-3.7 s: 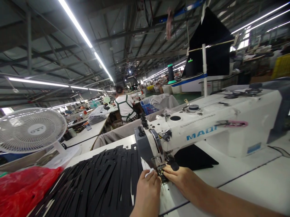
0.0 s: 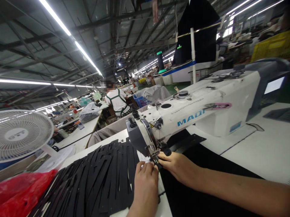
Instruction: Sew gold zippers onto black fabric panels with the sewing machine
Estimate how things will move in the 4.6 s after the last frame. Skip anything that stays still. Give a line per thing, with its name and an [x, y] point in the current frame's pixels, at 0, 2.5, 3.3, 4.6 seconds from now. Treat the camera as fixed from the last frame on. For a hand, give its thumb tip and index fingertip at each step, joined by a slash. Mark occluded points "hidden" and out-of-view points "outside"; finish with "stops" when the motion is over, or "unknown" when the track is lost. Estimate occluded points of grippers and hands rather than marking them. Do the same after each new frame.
black fabric panel with gold zipper and trim: [202, 184] [206, 181] [210, 172] [204, 170]
left hand: [153, 169]/[159, 167] [161, 185]/[168, 168] [157, 186]/[158, 169] [159, 186]/[166, 172]

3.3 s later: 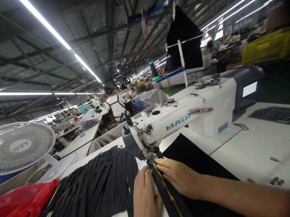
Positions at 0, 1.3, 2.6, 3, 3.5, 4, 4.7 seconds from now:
black fabric panel with gold zipper and trim: [199, 172] [194, 170] [187, 162] [185, 155] [184, 158] [183, 155] [176, 156]
left hand: [153, 188]/[154, 172] [155, 188]/[161, 174] [154, 182]/[161, 176] [160, 194]/[163, 178] [159, 196]/[161, 176] [154, 192]/[160, 174] [156, 188]/[163, 182]
right hand: [162, 175]/[155, 175] [165, 178]/[160, 177] [172, 192]/[160, 191] [161, 172]/[159, 171] [155, 153]/[152, 153] [162, 180]/[153, 180] [179, 141]/[182, 138]

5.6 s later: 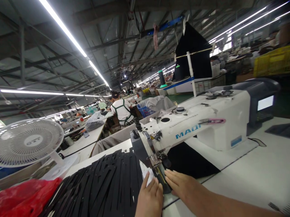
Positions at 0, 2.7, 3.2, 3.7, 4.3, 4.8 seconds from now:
black fabric panel with gold zipper and trim: [186, 162] [205, 178] [202, 187] [198, 198] [200, 205] [196, 201]
right hand: [167, 185]/[160, 180] [176, 122]/[175, 121] unknown

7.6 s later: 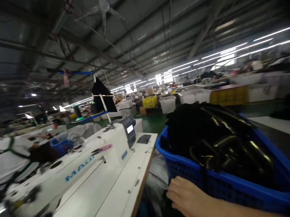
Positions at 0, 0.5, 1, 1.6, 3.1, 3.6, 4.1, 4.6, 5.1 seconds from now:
black fabric panel with gold zipper: hidden [190, 128] outside [125, 211] outside outside [138, 178] outside outside
right hand: [173, 196]/[172, 201] [167, 135]/[169, 140] outside outside [121, 179]/[124, 185] [116, 195]/[118, 195] [140, 134]/[143, 135] [105, 190]/[108, 190] [112, 185]/[114, 183]

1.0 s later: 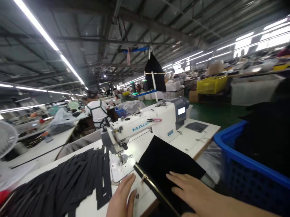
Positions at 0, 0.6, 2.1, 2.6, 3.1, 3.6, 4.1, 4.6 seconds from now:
black fabric panel with gold zipper: [168, 169] [171, 166] [161, 181] [163, 185] [195, 150] [161, 180] [160, 177] [161, 176]
left hand: [131, 189]/[137, 178] [147, 170]/[149, 173] [132, 200]/[135, 200] [139, 172]/[135, 180] [167, 144]/[166, 151] [138, 185]/[131, 170] [150, 211]/[133, 166] [149, 211]/[132, 165]
right hand: outside/[172, 194] [163, 180]/[162, 185] [166, 145]/[169, 150] [163, 153]/[163, 154] [205, 112]/[208, 115] [152, 146]/[154, 148] [157, 146]/[158, 145] [142, 163]/[141, 150]

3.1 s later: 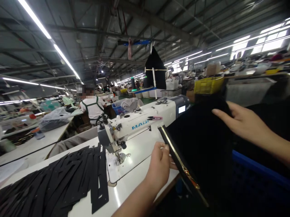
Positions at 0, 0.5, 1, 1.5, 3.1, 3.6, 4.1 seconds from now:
black fabric panel with gold zipper: [199, 151] [161, 180] [159, 177] [160, 176] [156, 171] [160, 180] [159, 180]
black slotted zipper trim strip: [99, 183] [99, 183] [99, 183] [99, 183] hidden [122, 215] [138, 202]
left hand: [171, 144]/[168, 151] [137, 187]/[129, 170] [150, 215]/[132, 166] [148, 214]/[131, 165] unknown
right hand: [211, 110]/[213, 114] [151, 145]/[153, 146] [156, 145]/[157, 144] [141, 163]/[140, 149] [127, 177]/[123, 162] [135, 179]/[130, 168] [136, 182]/[127, 171]

